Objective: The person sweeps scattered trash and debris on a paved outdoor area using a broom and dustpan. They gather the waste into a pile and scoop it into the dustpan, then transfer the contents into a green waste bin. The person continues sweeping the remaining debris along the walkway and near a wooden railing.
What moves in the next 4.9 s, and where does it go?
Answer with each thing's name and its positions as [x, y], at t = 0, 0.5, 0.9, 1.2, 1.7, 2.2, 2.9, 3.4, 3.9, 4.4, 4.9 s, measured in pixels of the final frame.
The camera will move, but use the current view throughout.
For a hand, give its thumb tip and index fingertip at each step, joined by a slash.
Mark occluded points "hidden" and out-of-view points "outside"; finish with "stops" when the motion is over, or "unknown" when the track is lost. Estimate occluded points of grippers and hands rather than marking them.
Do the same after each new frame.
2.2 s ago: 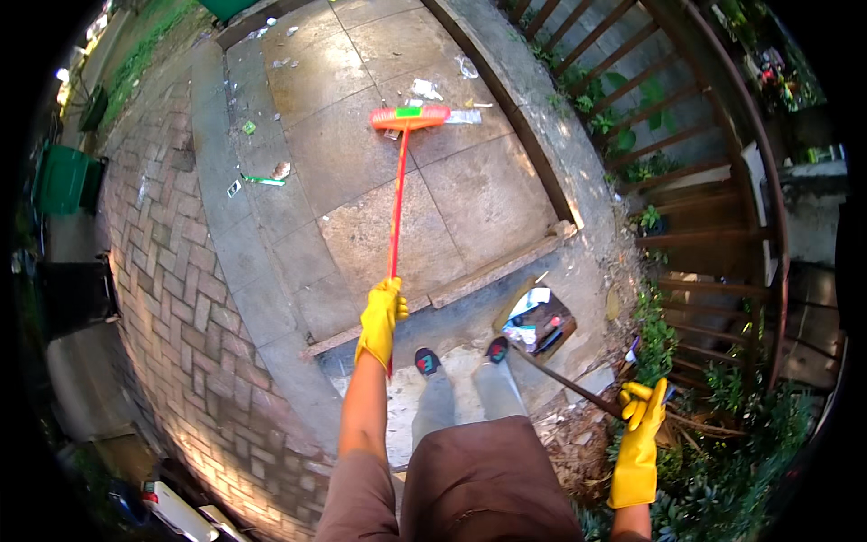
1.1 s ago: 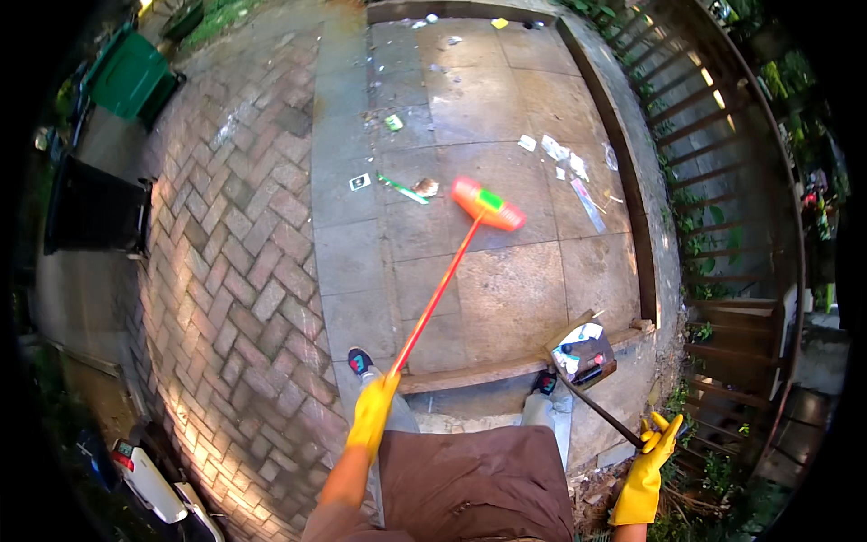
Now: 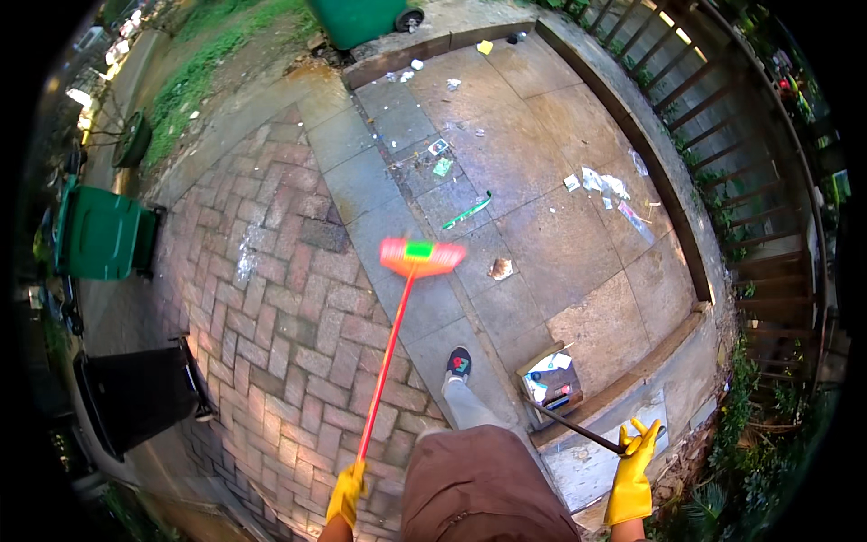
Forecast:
red broom with orange head: [393, 336] [371, 173] [332, 169] [324, 143] [363, 60] [315, 130] [395, 148] [362, 226] [410, 152] [460, 197] [457, 267]
long-handled dark dustpan: [551, 381] [517, 293] [469, 257] [398, 235] [401, 231] [451, 242] [421, 262] [442, 325] [467, 375] [458, 358] [467, 392]
long green wrapper: [467, 213] [467, 213] [467, 213] [467, 213] [467, 213] [467, 213] [467, 213] [467, 213] [552, 109] stops
crumpled brown and white paper: [500, 270] [500, 270] [500, 270] [500, 270] [500, 270] [500, 270] [500, 270] [500, 270] [500, 270] [500, 270] [561, 243]
yellow scrap: [484, 47] [484, 47] [484, 47] [484, 47] [415, 3] [508, 46] stops
left hand: [362, 451]/[368, 460] [313, 263]/[315, 279] [259, 232]/[258, 248] [244, 194]/[242, 211] [326, 86]/[318, 104] [247, 186]/[246, 203] [319, 202]/[318, 215] [263, 282]/[266, 294] [334, 200]/[339, 211] [385, 243]/[383, 254] [353, 304]/[350, 312]
right hand: [662, 424]/[638, 425] [643, 398]/[617, 389] [571, 394]/[581, 378] [511, 365]/[516, 347] [483, 350]/[490, 338] [494, 377]/[511, 364] [475, 421]/[448, 397] [461, 467]/[438, 443] [463, 496]/[443, 474] [465, 504]/[451, 481] [451, 527]/[438, 503]

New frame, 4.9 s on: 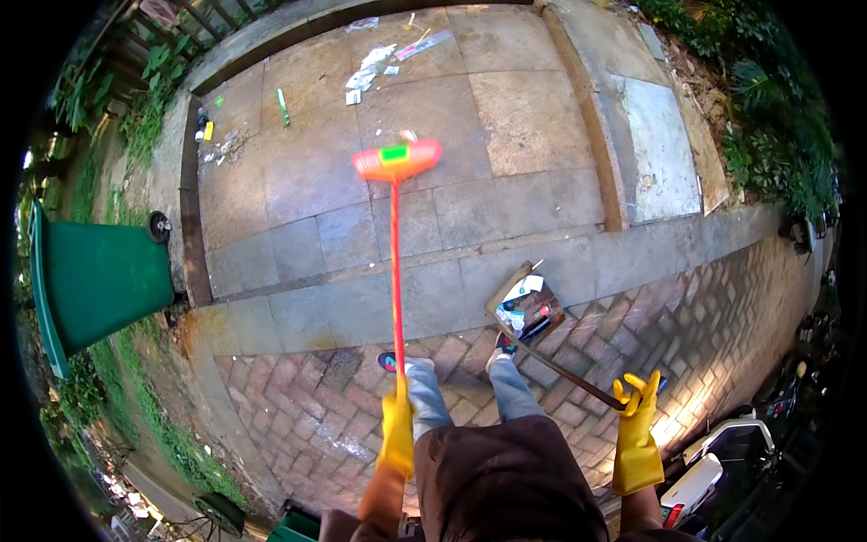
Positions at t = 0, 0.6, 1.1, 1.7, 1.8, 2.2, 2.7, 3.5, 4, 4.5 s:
red broom with orange head: [396, 264] [411, 126] [515, 40] outside [365, 32] [395, 38] outside [310, 51] [234, 98] [211, 94]
long-handled dark dustpan: [527, 306] [640, 261] [647, 110] outside outside outside outside outside outside [203, 19]
crumpled brown and white paper: [408, 137] [378, 90] [358, 61] [358, 61] [358, 61] hidden hidden hidden hidden hidden
crumpled white paper: [362, 79] [354, 47] [348, 40] [348, 40] [348, 40] [296, 37] [257, 154] [257, 154] [155, 83] [144, 76]
long clear plastic wrapper: [423, 45] [423, 45] [400, 27] [245, 53] [238, 44] [225, 104] stops
small white square packet: [352, 96] [339, 39] [213, 101] stops
left hand: [401, 384]/[409, 388] [477, 202]/[494, 213] [569, 76]/[586, 85] [380, 2]/[402, 8] [450, 43]/[473, 51] [479, 36]/[497, 35] outside [401, 21]/[433, 17] [281, 83]/[316, 72] [225, 89]/[231, 100]
right hand: [661, 379]/[630, 382] [735, 303]/[710, 307] [775, 147]/[759, 146] outside outside outside outside outside outside outside

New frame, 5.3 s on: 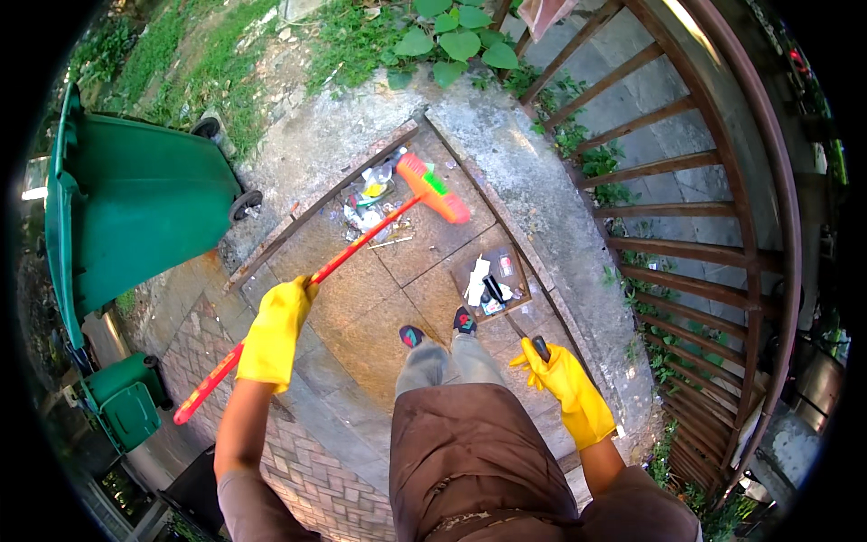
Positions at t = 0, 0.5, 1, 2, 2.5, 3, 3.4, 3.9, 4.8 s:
red broom with orange head: [352, 249] [329, 267] [276, 316] [322, 288] [326, 302] [313, 239] [303, 278] [333, 293] [365, 267]
long-handled dark dustpan: [490, 280] [430, 251] [353, 234] [340, 250] [378, 242] [376, 233] [368, 234] [360, 250] [413, 264]
yellow scrap: [374, 190] [360, 196] [346, 202] hidden hidden hidden [420, 199] [435, 211] [463, 233]
left hand: [316, 285]/[309, 281] [307, 299]/[303, 305] [270, 361]/[269, 361] [323, 298]/[323, 301] [316, 326]/[317, 320] [313, 236]/[315, 233] [291, 297]/[293, 292] [328, 298]/[334, 308] [364, 267]/[364, 273]
right hand: [523, 345]/[519, 366] [425, 294]/[442, 315] [324, 250]/[352, 267] [355, 205]/[367, 233] [397, 197]/[404, 231] [394, 213]/[405, 247] [368, 239]/[382, 264] [360, 207]/[373, 230] [452, 252]/[451, 281]

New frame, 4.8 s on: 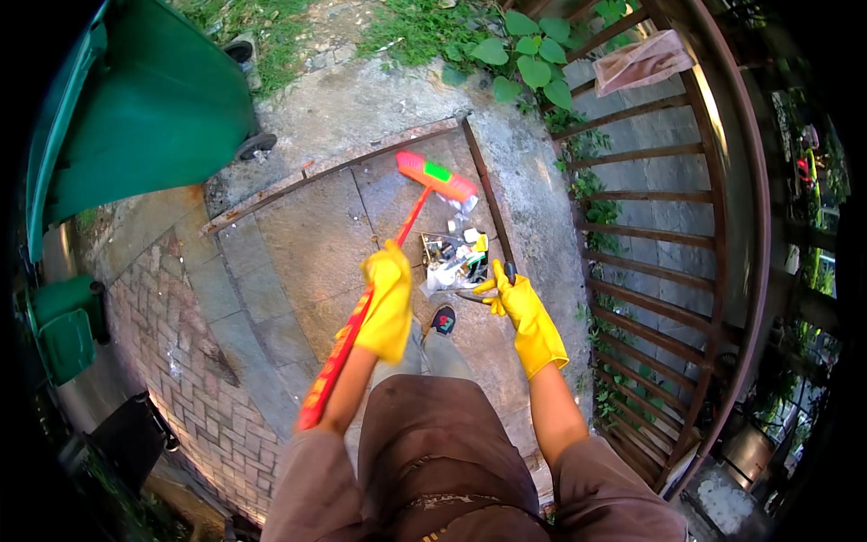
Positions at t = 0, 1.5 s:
red broom with orange head: [394, 249] [353, 354]
long-handled dark dustpan: [455, 263] [413, 277]
yellow scrap: [481, 243] [415, 242]
left hand: [395, 249]/[390, 255] [347, 388]/[340, 379]
right hand: [499, 264]/[484, 288] [450, 309]/[453, 304]

